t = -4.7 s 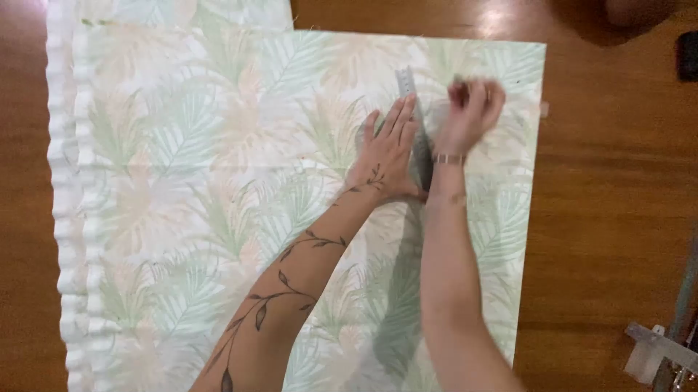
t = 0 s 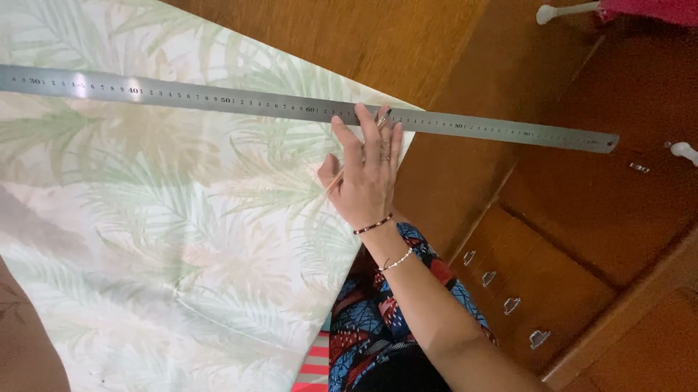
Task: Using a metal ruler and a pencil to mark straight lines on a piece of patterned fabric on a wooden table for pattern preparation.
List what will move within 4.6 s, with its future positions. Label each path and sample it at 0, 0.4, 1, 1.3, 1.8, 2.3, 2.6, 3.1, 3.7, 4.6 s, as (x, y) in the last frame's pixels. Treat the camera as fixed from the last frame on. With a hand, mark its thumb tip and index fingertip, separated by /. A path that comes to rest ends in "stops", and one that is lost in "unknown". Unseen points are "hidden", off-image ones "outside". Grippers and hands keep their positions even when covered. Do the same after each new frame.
long metal ruler: (226, 101) (193, 98) (162, 107) (150, 104) (149, 122) outside outside outside outside outside
wooden pencil: (351, 160) (345, 165) (336, 176) (346, 176) outside outside outside outside outside outside
right hand: (331, 153)/(336, 120) (326, 151)/(330, 124) (325, 164)/(331, 131) (333, 162)/(335, 129) outside outside outside outside outside outside

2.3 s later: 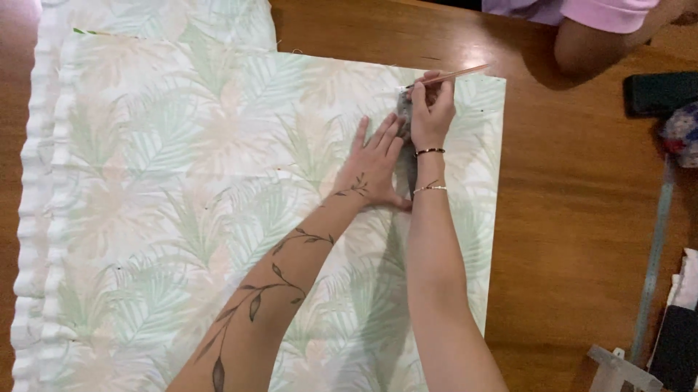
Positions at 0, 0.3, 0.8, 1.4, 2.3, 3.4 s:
long metal ruler: (411, 174) (408, 173) (410, 171) (411, 174) (415, 190) (401, 354)
wooden pencil: (448, 75) (453, 76) (450, 77) (448, 80) (457, 112) (368, 351)
left hand: (411, 208)/(402, 141) (408, 204)/(401, 141) (403, 205)/(399, 142) (405, 205)/(400, 143) (415, 209)/(405, 136) (371, 266)/(348, 206)
right hand: (421, 81)/(427, 74) (429, 78)/(427, 76) (425, 79)/(423, 78) (425, 82)/(423, 79) (464, 103)/(463, 109) (369, 331)/(385, 312)

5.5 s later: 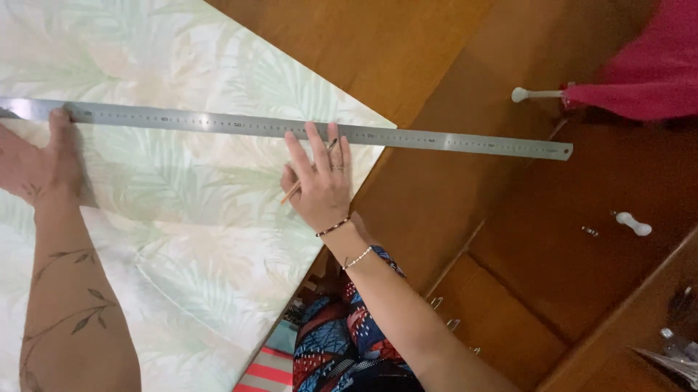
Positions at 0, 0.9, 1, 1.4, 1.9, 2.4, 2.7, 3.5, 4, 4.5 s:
long metal ruler: (238, 124) (232, 124) (233, 124) (231, 124) (231, 124) (232, 125) (232, 124) (235, 123) (224, 127) (171, 125)
wooden pencil: (308, 173) (318, 171) (318, 171) (317, 172) (318, 172) (318, 171) (316, 171) (312, 170) (302, 176) (294, 184)
left hand: (60, 108)/outside (45, 110)/(6, 123) (47, 110)/(13, 122) (45, 111)/(5, 120) (45, 108)/(10, 121) (45, 111)/(10, 120) (46, 113)/outside (54, 112)/outside (79, 112)/outside (25, 93)/outside
right hand: (289, 161)/(286, 136) (300, 161)/(300, 134) (301, 160)/(301, 135) (301, 161)/(299, 135) (301, 160)/(301, 134) (302, 161)/(300, 135) (301, 160)/(299, 134) (295, 162)/(296, 134) (296, 165)/(295, 140) (278, 173)/(287, 144)

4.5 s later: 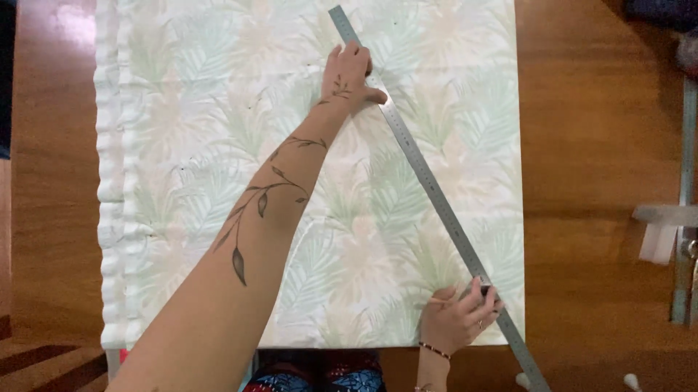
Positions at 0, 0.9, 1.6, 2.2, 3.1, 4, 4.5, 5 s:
long metal ruler: (436, 198) (366, 84) (359, 71) (360, 77) (362, 80) (364, 80) (423, 177) (439, 189)
wooden pencil: (454, 302) (396, 46) outside outside outside (387, 15) (433, 236) (449, 285)
left hand: (389, 99)/(366, 75) (372, 96)/(346, 35) (368, 96)/(343, 36) (374, 92)/(344, 37) (373, 94)/(345, 42) (373, 98)/(348, 36) (387, 95)/(353, 29) (400, 89)/(369, 31)
right hand: (456, 288)/(477, 280) (378, 36)/(384, 37) outside outside outside (384, 7)/(387, 8) (423, 216)/(432, 206) (441, 266)/(455, 254)

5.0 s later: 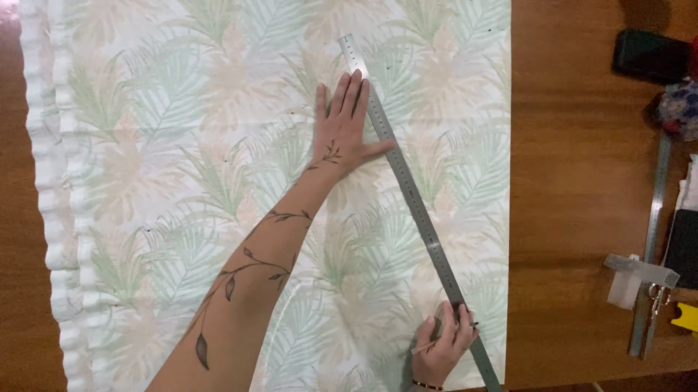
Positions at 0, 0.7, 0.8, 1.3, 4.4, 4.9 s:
long metal ruler: (435, 250) (438, 251) (440, 251) (448, 258) (461, 283) (463, 283)
wooden pencil: (441, 340) (440, 350) (439, 349) (452, 363) (460, 375) (461, 374)
left hand: (398, 143)/(366, 79) (411, 156)/(381, 73) stops
right hand: (433, 319)/(446, 306) (438, 328)/(449, 316) (438, 327)/(448, 315) (451, 341)/(465, 331) (458, 354)/(477, 346) (459, 354)/(480, 347)

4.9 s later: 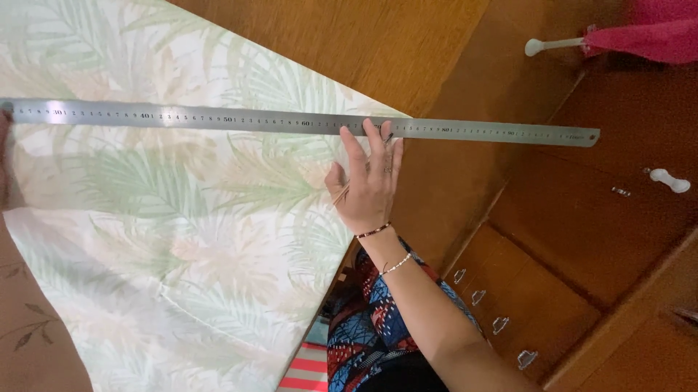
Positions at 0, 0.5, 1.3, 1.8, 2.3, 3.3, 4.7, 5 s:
long metal ruler: (228, 119) (231, 120) (230, 119) (216, 123) (204, 126) outside outside outside
wooden pencil: (359, 173) (361, 174) (359, 173) (349, 176) (118, 169) outside outside outside
right hand: (335, 162)/(344, 129) (337, 162)/(346, 132) (335, 161)/(346, 131) (332, 162)/(325, 137) (110, 154)/(71, 159) outside outside outside

